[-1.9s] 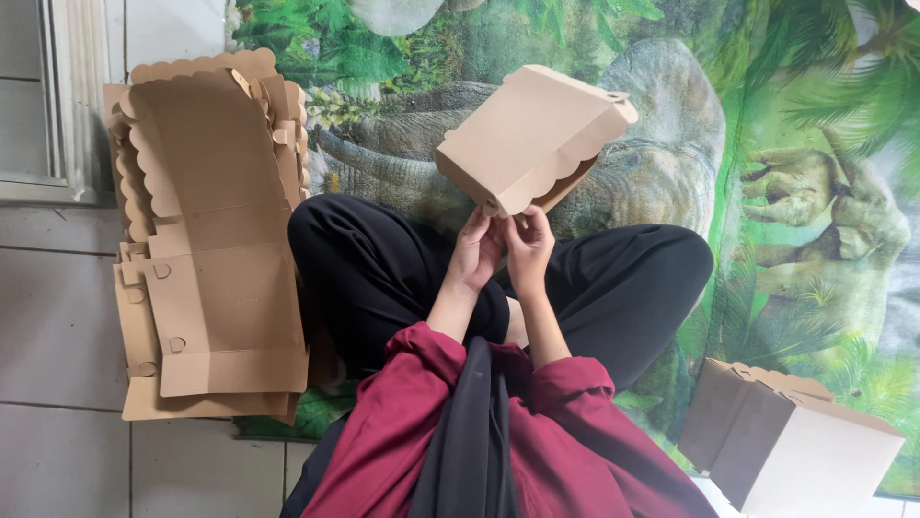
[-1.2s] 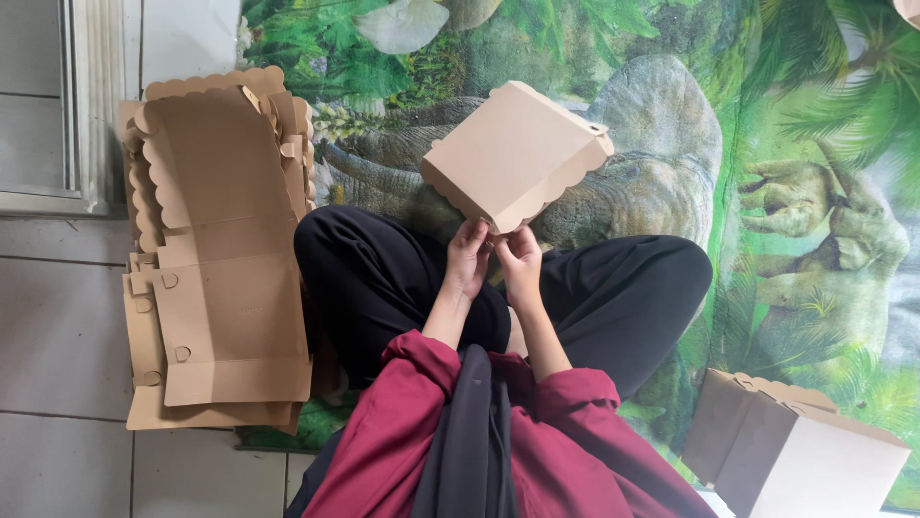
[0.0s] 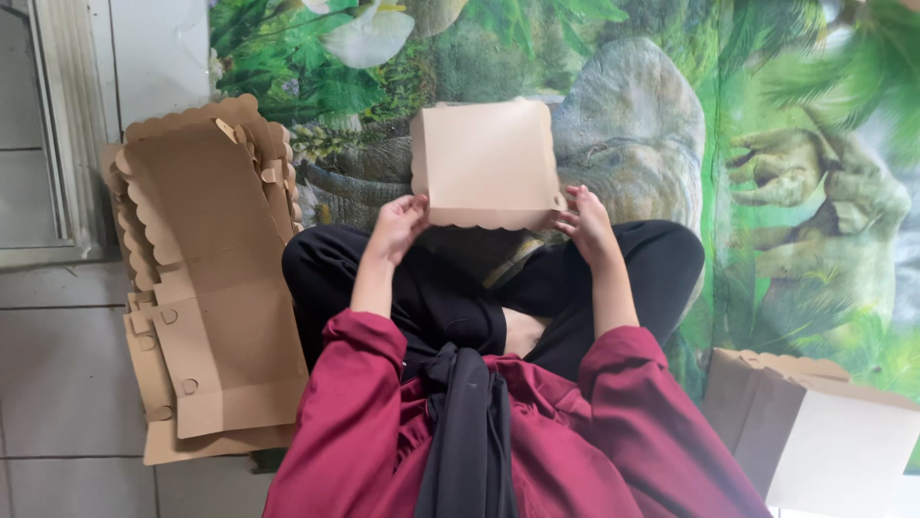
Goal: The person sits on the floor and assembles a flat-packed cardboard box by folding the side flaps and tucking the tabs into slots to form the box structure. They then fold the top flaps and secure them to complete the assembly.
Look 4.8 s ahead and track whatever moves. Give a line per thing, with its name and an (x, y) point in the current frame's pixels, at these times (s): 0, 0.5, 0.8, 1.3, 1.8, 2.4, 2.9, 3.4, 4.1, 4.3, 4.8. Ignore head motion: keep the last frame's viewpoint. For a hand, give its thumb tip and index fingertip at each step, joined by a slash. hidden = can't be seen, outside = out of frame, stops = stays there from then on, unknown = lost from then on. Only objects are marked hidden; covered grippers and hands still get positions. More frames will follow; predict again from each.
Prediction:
brown cardboard box with scalloped lid: (486, 164) (462, 155) (463, 155) (469, 151) (474, 153) (467, 155) (462, 146) (462, 143) stops
left hand: (425, 199)/(425, 199) (374, 191)/(355, 197) (504, 256)/(499, 227) (515, 167)/(527, 159) (494, 202)/(507, 183) (506, 238)/(497, 221) (500, 223)/(490, 218) (501, 220)/(497, 215) (500, 223)/(491, 226) (498, 220)/(489, 221) (510, 207)/(500, 209)
right hand: (583, 185)/(569, 189) (509, 221)/(513, 208) (512, 224)/(515, 211) (551, 214)/(542, 207) (544, 210)/(538, 198) (532, 219)/(523, 200) (520, 210)/(511, 208) (524, 211)/(531, 190) (521, 199)/(516, 198) stops

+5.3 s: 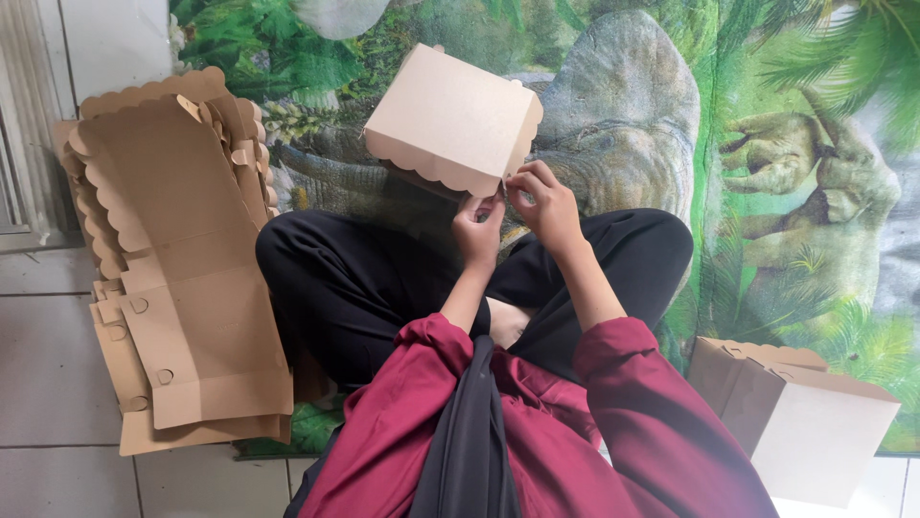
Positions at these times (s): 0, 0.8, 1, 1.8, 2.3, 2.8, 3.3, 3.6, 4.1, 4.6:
brown cardboard box with scalloped lid: (453, 121) (454, 125) (450, 125) (451, 123) (451, 121) (467, 119) (468, 126) (466, 128) (470, 131) (467, 136)
left hand: (500, 196)/(494, 193) (511, 211)/(507, 196) (500, 205)/(498, 195) (488, 200)/(476, 198) (489, 197)/(481, 198) (382, 143)/(378, 155) (425, 162)/(409, 159) (408, 164)/(408, 164) (434, 183)/(414, 174) (435, 191)/(413, 178)
right hand: (509, 182)/(510, 186) (512, 191)/(509, 191) (503, 200)/(498, 198) (488, 189)/(491, 191) (491, 189)/(493, 191) (524, 175)/(540, 147) (516, 168)/(535, 139) (531, 160)/(539, 139) (534, 170)/(546, 143) (526, 183)/(536, 149)

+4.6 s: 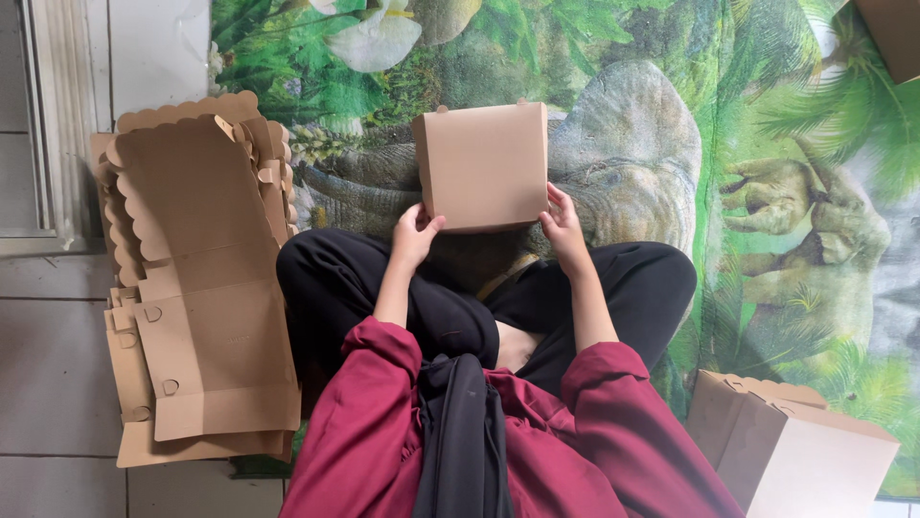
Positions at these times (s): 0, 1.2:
left hand: (449, 216)/(428, 203) (447, 220)/(439, 175)
right hand: (538, 213)/(548, 182) (525, 194)/(552, 158)

